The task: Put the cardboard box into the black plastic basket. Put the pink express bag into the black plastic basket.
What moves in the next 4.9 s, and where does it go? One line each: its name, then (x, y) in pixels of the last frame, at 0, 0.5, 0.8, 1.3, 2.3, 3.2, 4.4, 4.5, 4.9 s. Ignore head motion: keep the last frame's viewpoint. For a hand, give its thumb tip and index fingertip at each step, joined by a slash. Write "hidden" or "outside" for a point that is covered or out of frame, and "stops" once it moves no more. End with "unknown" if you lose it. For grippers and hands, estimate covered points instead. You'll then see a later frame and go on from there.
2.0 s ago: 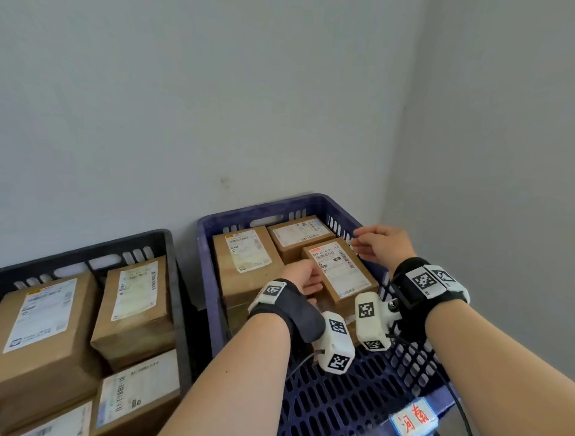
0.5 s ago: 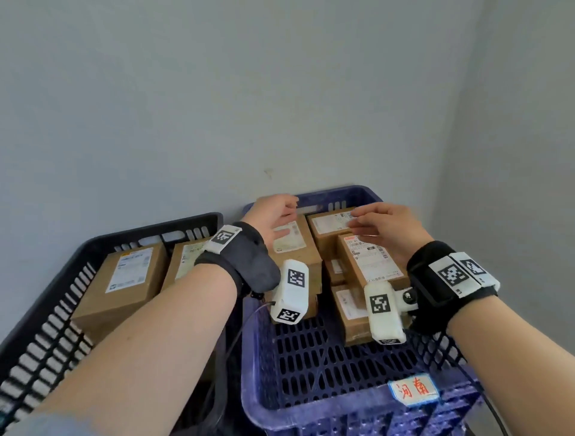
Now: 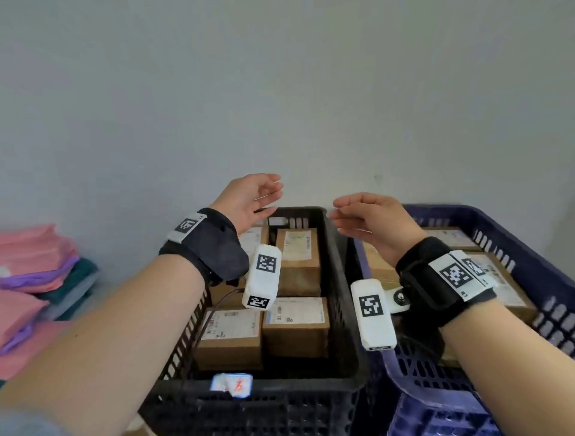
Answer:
pink express bag with blue-logo label: (25, 239) (25, 239) (25, 239) (25, 239) (12, 243) (25, 205) (58, 223) (58, 222) (51, 223)
left hand: (274, 187)/(281, 179) (66, 242)/(69, 233) outside outside outside outside (20, 191)/(23, 194) stops
right hand: (344, 210)/(335, 206) (135, 241)/(123, 239) (63, 269)/(49, 265) (26, 273)/(11, 271) (8, 235)/(7, 226) (20, 215)/(27, 208) (43, 226)/(51, 220) (45, 225)/(53, 220) (40, 225)/(49, 219)

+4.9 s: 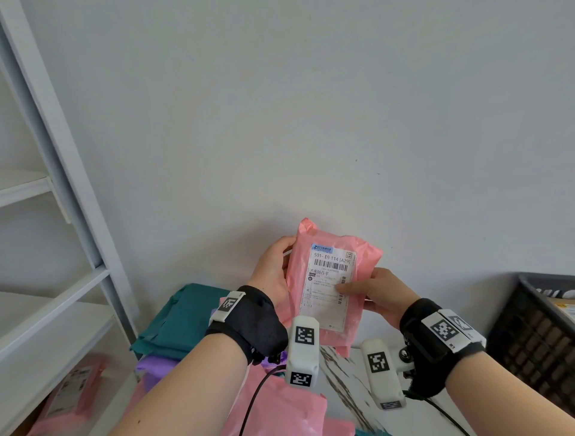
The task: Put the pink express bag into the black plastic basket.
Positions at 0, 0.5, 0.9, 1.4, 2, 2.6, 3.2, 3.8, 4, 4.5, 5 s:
pink express bag with blue-logo label: (331, 283) (387, 301) (521, 345) outside outside outside outside outside outside outside outside
left hand: (301, 238)/(308, 244) (355, 268)/(360, 276) (465, 284)/(467, 316) outside outside outside outside outside outside outside outside
right hand: (337, 291)/(335, 280) (396, 296)/(395, 290) (546, 328)/(538, 324) outside outside outside outside outside outside outside outside

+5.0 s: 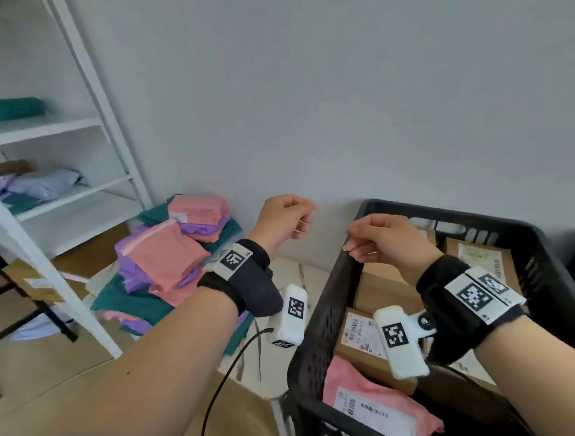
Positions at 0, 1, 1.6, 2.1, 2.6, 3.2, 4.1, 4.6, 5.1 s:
pink express bag with yellow-logo label: (164, 254) (164, 254) (164, 254) (190, 256) (223, 239) (242, 222) (267, 183) (248, 199) (243, 199)
left hand: (313, 206)/(314, 207) (130, 231)/(129, 225) (152, 244)/(154, 237) (182, 238)/(187, 226) (204, 213)/(207, 209) (234, 197)/(237, 190) (239, 182)/(242, 180) (236, 179)/(244, 181) (229, 180)/(237, 180)
right hand: (350, 228)/(347, 232) (180, 229)/(175, 229) (175, 255)/(184, 244) (175, 256)/(185, 236) (244, 231)/(234, 236) (266, 208)/(266, 217) (266, 193)/(275, 191) (260, 199)/(261, 197) (251, 200)/(259, 201)

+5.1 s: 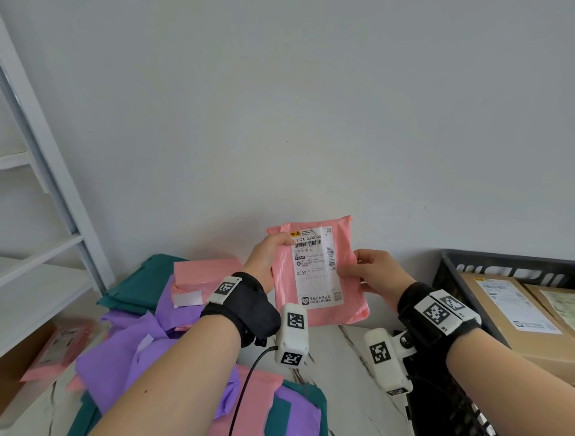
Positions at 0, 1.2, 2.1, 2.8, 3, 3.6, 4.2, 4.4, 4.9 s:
pink express bag with yellow-logo label: (318, 271) (361, 290) outside outside outside outside outside stops
left hand: (294, 245)/(299, 243) (341, 252)/(336, 256) outside outside outside outside outside outside outside
right hand: (337, 273)/(341, 271) (380, 294)/(389, 256) outside outside outside outside outside outside outside

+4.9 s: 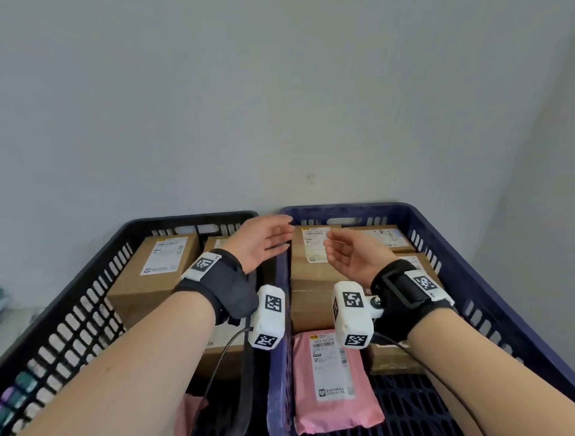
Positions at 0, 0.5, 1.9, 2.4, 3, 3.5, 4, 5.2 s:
left hand: (292, 220)/(294, 220) (89, 215)/(91, 214) outside outside outside outside outside outside
right hand: (329, 232)/(326, 236) (155, 228)/(148, 235) outside outside outside outside outside outside

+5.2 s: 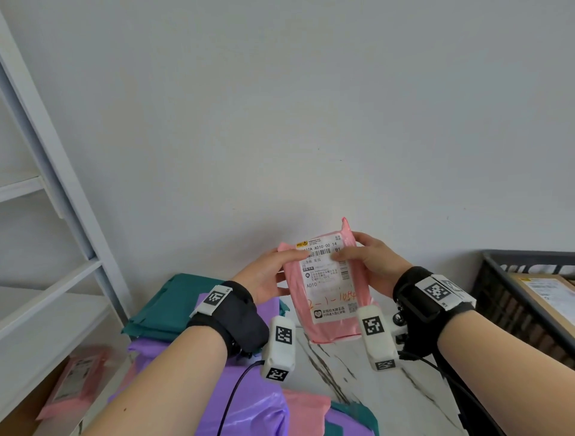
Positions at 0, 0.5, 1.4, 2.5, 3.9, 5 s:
pink express bag with orange handwriting on label: (326, 285) (320, 286) (352, 304) outside outside outside
left hand: (311, 255)/(310, 255) (306, 255)/(306, 254) (338, 268)/(346, 272) outside outside outside
right hand: (330, 261)/(332, 240) (326, 261)/(326, 244) (377, 283)/(377, 267) outside outside outside

